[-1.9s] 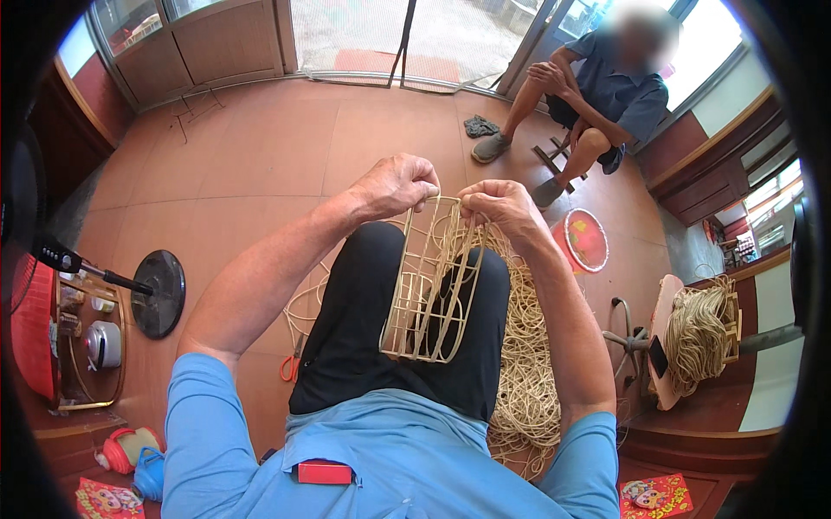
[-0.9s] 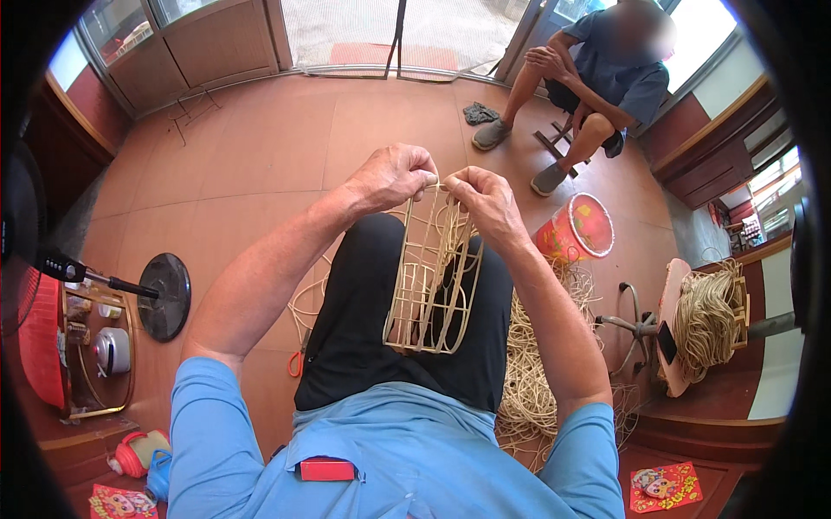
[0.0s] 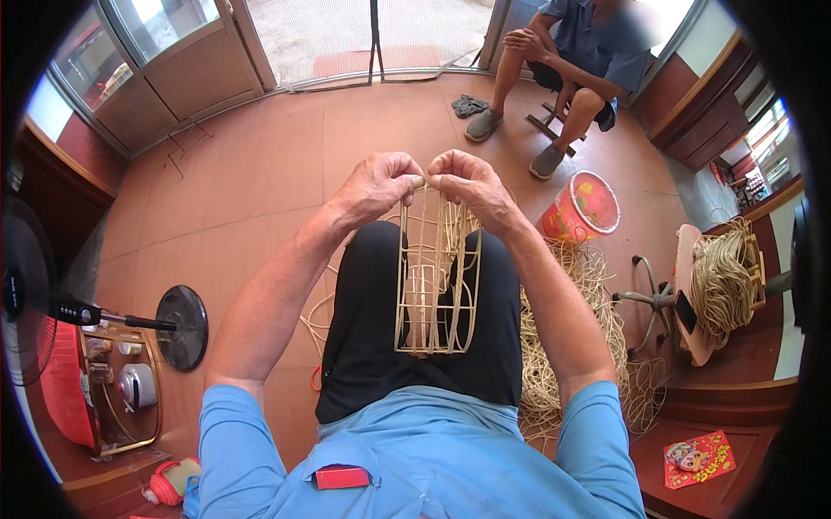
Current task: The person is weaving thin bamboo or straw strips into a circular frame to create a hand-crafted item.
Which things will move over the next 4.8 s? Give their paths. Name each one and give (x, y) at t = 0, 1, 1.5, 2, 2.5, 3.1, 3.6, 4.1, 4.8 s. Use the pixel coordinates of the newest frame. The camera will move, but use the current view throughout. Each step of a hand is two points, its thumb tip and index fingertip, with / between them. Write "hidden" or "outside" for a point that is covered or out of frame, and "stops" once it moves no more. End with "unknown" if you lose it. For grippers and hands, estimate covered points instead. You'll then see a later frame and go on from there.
braided straw cord: (312, 311) (315, 309) (317, 308) (314, 304) (313, 317) (290, 280) (285, 282) (220, 252) (376, 185)
left hand: (417, 179)/(419, 186) (419, 182)/(420, 188) (424, 181)/(425, 187) (421, 178)/(425, 184) (421, 178)/(422, 180) (422, 215)/(420, 167) (425, 208)/(429, 186) (124, 271)/(135, 266) (320, 249)/(316, 225)
right hand: (432, 178)/(429, 175) (437, 179)/(436, 184) (444, 181)/(440, 183) (425, 190)/(430, 179) (429, 187)/(433, 180) (425, 182)/(433, 198) (434, 198)/(437, 190) (424, 181)/(433, 181) (419, 178)/(428, 178)

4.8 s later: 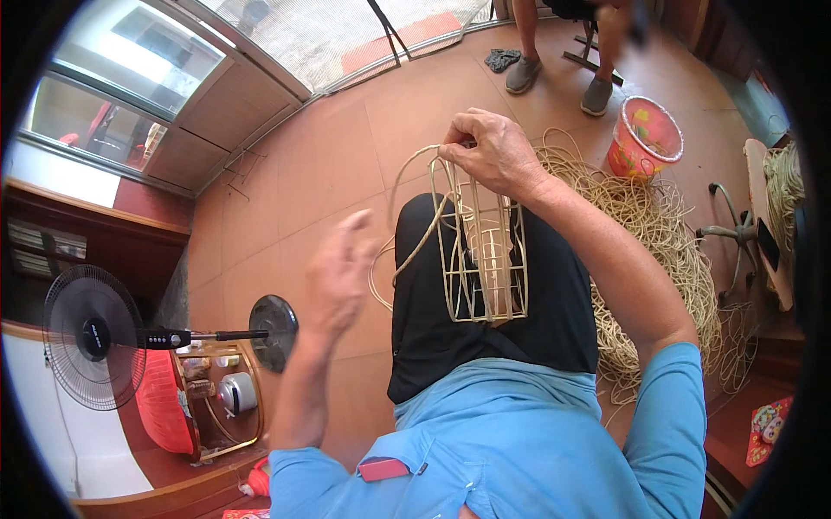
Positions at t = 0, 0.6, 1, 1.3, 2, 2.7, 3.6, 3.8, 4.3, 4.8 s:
wire basket frame: (482, 240) (483, 241) (488, 235) (488, 239) (491, 237) (492, 243) (496, 240) (493, 238) (497, 235) (499, 235)
braided straw cord: (405, 166) (258, 280) (388, 226) (418, 184) (321, 267) (345, 282) (353, 275) (355, 275) (427, 275) (442, 300)
left hand: (364, 240)/(359, 218) (184, 296)/(188, 295) (318, 257)/(313, 241) (438, 229)/(448, 231) (405, 242)/(405, 235) (462, 186)/(444, 174) (475, 213)/(472, 226) (471, 234)/(464, 234) (460, 326)/(467, 298) (463, 360)/(475, 330)
right hand: (444, 148)/(456, 146) (449, 153)/(460, 152) (451, 147)/(467, 147) (452, 146)/(471, 146) (456, 147)/(463, 142) (455, 148)/(465, 158) (449, 150)/(471, 158) (465, 147)/(473, 150) (545, 237)/(550, 220) (535, 304)/(540, 312)

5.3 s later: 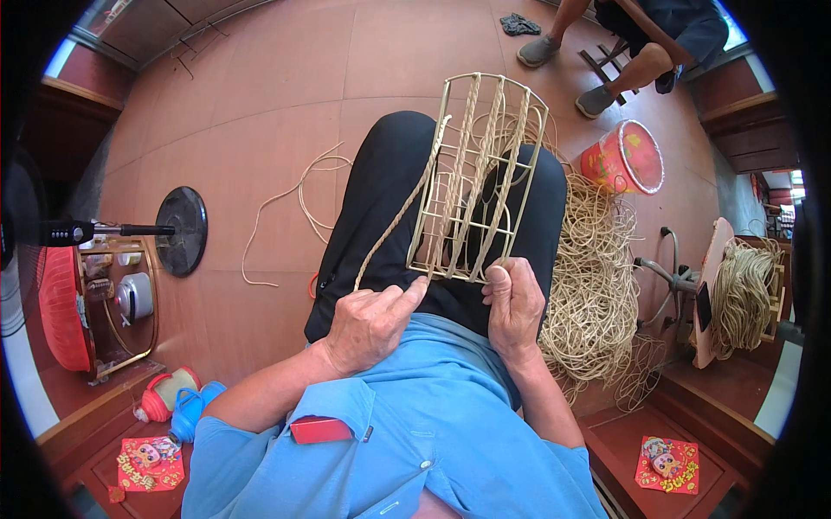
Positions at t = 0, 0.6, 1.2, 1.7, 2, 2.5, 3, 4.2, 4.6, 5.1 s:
wire basket frame: (478, 179) (487, 148) (485, 156) (482, 155) (482, 157) (486, 157) (482, 161) (474, 187) (475, 187) (467, 187)
braided straw cord: (392, 227) (398, 99) (386, 179) (403, 177) (316, 168) (388, 157) (372, 158) (369, 174) (354, 182) (338, 203)
left hand: (399, 306)/(427, 279) (440, 162)/(453, 147) (398, 285)/(426, 259) (407, 260)/(434, 236) (436, 153)/(453, 139) (421, 224)/(444, 194) (406, 257)/(434, 232) (413, 267)/(434, 247) (402, 281)/(427, 261) (400, 279)/(421, 264)
right hand: (495, 263)/(493, 275) (545, 108)/(538, 140) (514, 240)/(513, 243) (517, 216)/(509, 234) (538, 102)/(529, 125) (519, 217)/(516, 223) (512, 213)/(513, 226) (476, 155)/(480, 151) (458, 320)/(454, 310) (449, 254)/(419, 246)

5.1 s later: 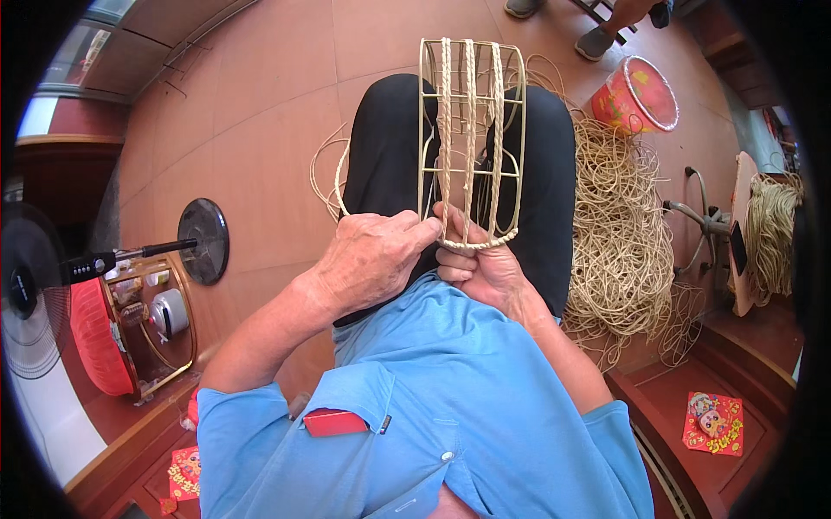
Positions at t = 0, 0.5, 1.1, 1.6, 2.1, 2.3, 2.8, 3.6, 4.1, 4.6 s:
braided straw cord: (339, 179) (342, 153) (385, 195) (393, 188) (389, 180) (403, 240) (356, 290) (416, 248) (396, 234) (393, 218)
left hand: (416, 246)/(435, 227) (399, 222)/(414, 210) (429, 275)/(433, 249) (438, 292)/(425, 292) (446, 298)/(434, 289) (399, 291)/(388, 285) (290, 333)/(281, 334) (408, 298)/(414, 286) (434, 252)/(456, 224) (448, 252)/(455, 233)
right hand: (464, 213)/(432, 209) (456, 212)/(442, 218) (449, 252)/(437, 261) (444, 272)/(435, 280) (450, 250)/(449, 242) (445, 248)/(444, 247) (447, 246)/(446, 249) (469, 222)/(477, 217) (472, 211)/(477, 208) (482, 221)/(471, 155)

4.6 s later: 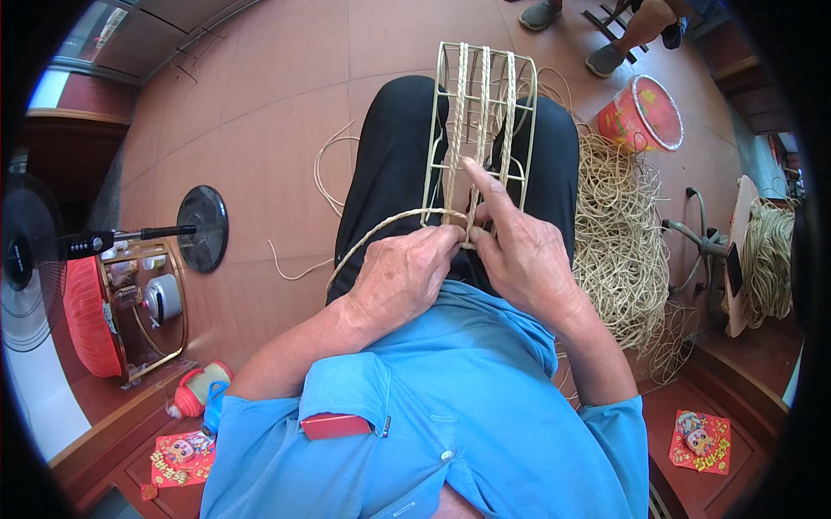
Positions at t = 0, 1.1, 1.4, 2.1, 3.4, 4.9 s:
wire basket frame: (480, 140) (478, 141) (478, 142) (477, 143) (469, 127) (473, 127)
braided straw cord: (396, 217) (414, 220) (461, 216) (454, 221) (516, 155) (502, 153)
left hand: (448, 253)/(456, 236) (462, 233)/(463, 227) (462, 238)/(458, 230) (457, 254)/(475, 238) (477, 240)/(489, 228) (485, 236)/(494, 220)
right hand: (484, 226)/(478, 159) (498, 241)/(512, 231) (505, 249)/(519, 242) (527, 243)/(538, 237) (501, 242)/(517, 196) (514, 229)/(531, 211)

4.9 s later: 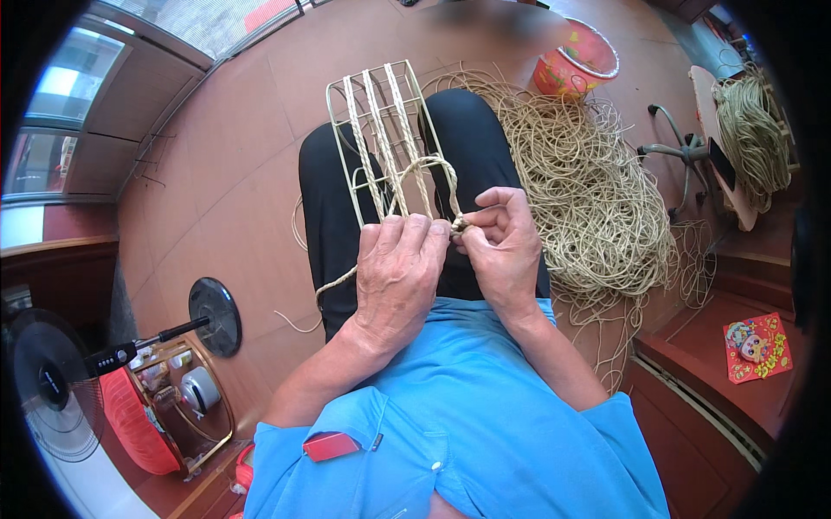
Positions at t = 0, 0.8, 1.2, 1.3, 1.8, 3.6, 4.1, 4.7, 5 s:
braided straw cord: (426, 161) (480, 241) (514, 224) (515, 227) (592, 288) (495, 222) (495, 223) (497, 231) (498, 221)
left hand: (439, 244)/(441, 226) (440, 243)/(450, 229) (450, 244)/(457, 237) (453, 244)/(460, 237) (461, 246)/(466, 239) (434, 246)/(430, 235) (432, 251)/(428, 238) (434, 250)/(434, 234) (432, 248)/(433, 229)
right hand: (469, 225)/(478, 202) (513, 260)/(513, 244) (578, 239)/(580, 219) (609, 246)/(613, 236) (671, 309)/(670, 313) (445, 233)/(439, 234) (442, 238)/(440, 239) (442, 236)/(436, 236) (462, 240)/(463, 249)

